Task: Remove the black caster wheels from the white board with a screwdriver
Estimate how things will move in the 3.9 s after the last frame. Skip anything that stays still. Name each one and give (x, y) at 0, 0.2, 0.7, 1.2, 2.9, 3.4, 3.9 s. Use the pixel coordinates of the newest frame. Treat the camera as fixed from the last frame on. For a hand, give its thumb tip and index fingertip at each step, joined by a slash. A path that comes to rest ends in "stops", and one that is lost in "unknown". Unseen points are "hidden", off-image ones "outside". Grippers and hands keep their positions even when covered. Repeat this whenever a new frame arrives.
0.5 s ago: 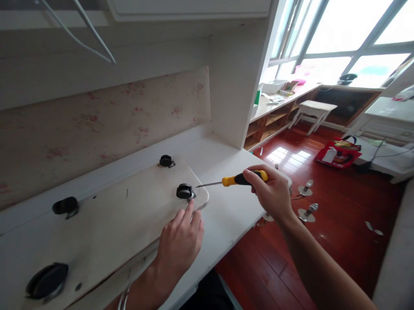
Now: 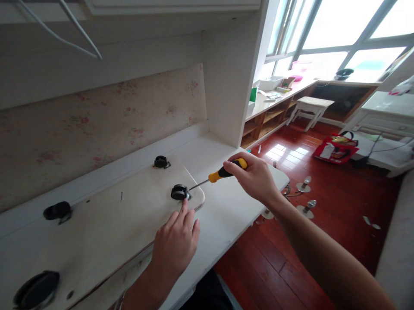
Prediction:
yellow and black screwdriver: (217, 176) (211, 173) (195, 167) (180, 167) (163, 178) (160, 179) (156, 180)
left hand: (194, 220)/(194, 215) (196, 219)/(195, 211) (199, 250)/(202, 242) (159, 250)/(167, 252) (84, 293)/(109, 292) (83, 295)/(108, 292) (82, 296)/(107, 294)
right hand: (226, 162)/(228, 166) (217, 160)/(220, 164) (189, 153)/(194, 152) (172, 157)/(171, 149) (151, 172)/(175, 160) unknown

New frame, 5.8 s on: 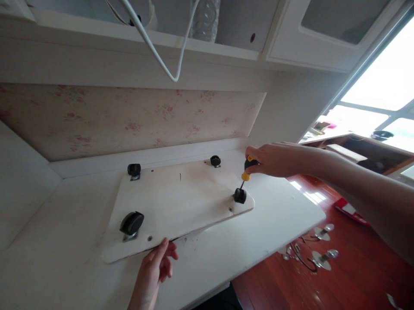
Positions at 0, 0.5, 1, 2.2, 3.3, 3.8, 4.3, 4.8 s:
right hand: (246, 170)/(253, 164) (237, 167)/(257, 165) (254, 169)/(253, 167) unknown

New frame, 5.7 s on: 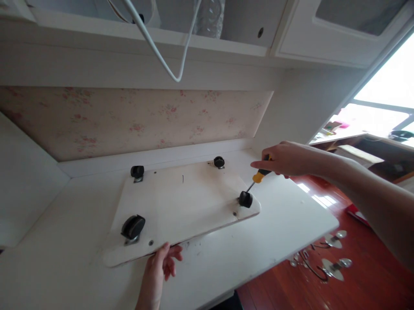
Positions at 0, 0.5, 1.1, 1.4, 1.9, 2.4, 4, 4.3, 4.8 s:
yellow and black screwdriver: (259, 177) (260, 178) (289, 188) (288, 186) (297, 188) (297, 186) (285, 180) (282, 179) (281, 178)
left hand: (168, 242)/(180, 248) (169, 243)/(179, 250) (171, 242)/(178, 249) (175, 243)/(179, 248) (177, 242)/(183, 247) (179, 243)/(184, 248) (176, 239)/(189, 246) stops
right hand: (250, 164)/(269, 171) (252, 166)/(265, 168) (297, 167)/(300, 175) (299, 166)/(299, 174) (310, 170)/(305, 175) (306, 164)/(295, 167) (293, 162)/(288, 168) (290, 160)/(285, 166) (288, 160)/(283, 165)

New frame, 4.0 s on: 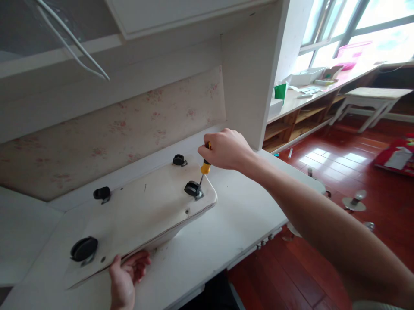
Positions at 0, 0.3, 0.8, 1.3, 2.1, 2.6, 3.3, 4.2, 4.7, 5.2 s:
yellow and black screwdriver: (206, 168) (203, 168) (203, 167) (195, 167) (190, 165) (236, 179) (219, 184) (252, 166) (235, 208) (195, 236)
white board with black caster wheels: (144, 213) (144, 213) (144, 213) (144, 213) (144, 213) (144, 213) (138, 213) (169, 181) (185, 166) (180, 171)
left hand: (122, 252)/(146, 254) (122, 253)/(146, 254) (122, 253)/(146, 255) (122, 254)/(146, 255) (107, 269)/(135, 269) (26, 309)/(57, 295) (64, 263)/(84, 258) (131, 209)/(143, 212) (161, 187)/(162, 186) (106, 225)/(118, 229)
right hand: (205, 147)/(211, 153) (201, 146)/(207, 153) (199, 146)/(206, 151) (184, 157)/(192, 145) (175, 147)/(203, 145) (246, 191)/(242, 195) (225, 196)/(219, 196) (256, 178)/(251, 175) (237, 228)/(242, 224) (204, 252)/(212, 248)

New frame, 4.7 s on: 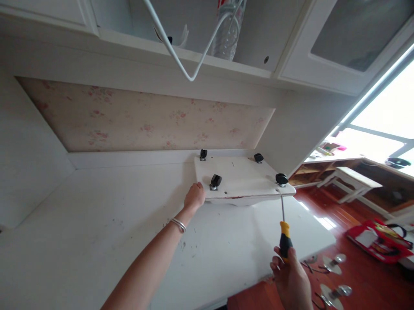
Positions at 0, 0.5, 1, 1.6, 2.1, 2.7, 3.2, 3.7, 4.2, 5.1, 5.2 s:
yellow and black screwdriver: (285, 229) (239, 243) (199, 218) (197, 215) stops
left hand: (206, 185)/(202, 184) (158, 201)/(160, 210) (148, 212)/(148, 225) (145, 211)/(146, 223) (142, 212)/(144, 221) (142, 213)/(144, 222) (124, 210)/(139, 204) (128, 210)/(142, 207) (131, 210)/(143, 208) (136, 213)/(144, 208) (138, 214)/(145, 208)
right hand: (288, 248)/(283, 246) (254, 261)/(252, 261) (202, 229)/(208, 230) (151, 224)/(159, 238) (149, 226)/(155, 237) (149, 227)/(154, 237) (150, 225)/(157, 235) (150, 224)/(158, 234) (150, 224)/(157, 234) (149, 225)/(155, 237) (150, 226)/(155, 237)

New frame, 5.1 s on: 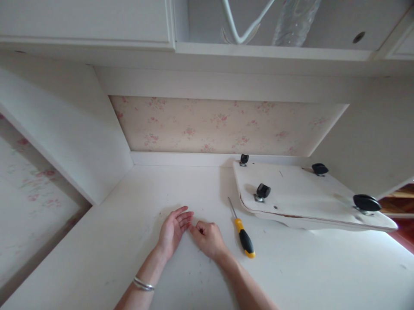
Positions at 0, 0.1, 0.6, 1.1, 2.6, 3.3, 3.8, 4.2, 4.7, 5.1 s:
yellow and black screwdriver: (240, 226) (240, 226) (240, 226) (240, 226) (239, 225) (328, 293) (305, 230) (257, 216) (235, 216) (225, 213)
white board with black caster wheels: (296, 190) (296, 190) (296, 190) (296, 190) (296, 190) (292, 192) (267, 204) (253, 206) (252, 207) (253, 211)
left hand: (181, 211)/(187, 208) (182, 212)/(188, 208) (183, 212)/(189, 209) (184, 211)/(189, 210) (234, 183)/(235, 186) (249, 190)/(249, 191) (215, 214)/(214, 215) (191, 212)/(196, 218) (191, 218)/(193, 229) (190, 220)/(195, 227)
right hand: (192, 226)/(198, 240) (193, 227)/(197, 240) (193, 227)/(198, 240) (193, 227)/(198, 240) (245, 247)/(241, 231) (364, 278)/(343, 271) (350, 232)/(333, 215) (281, 215)/(273, 202) (248, 210)/(247, 197) (233, 207)/(232, 194)

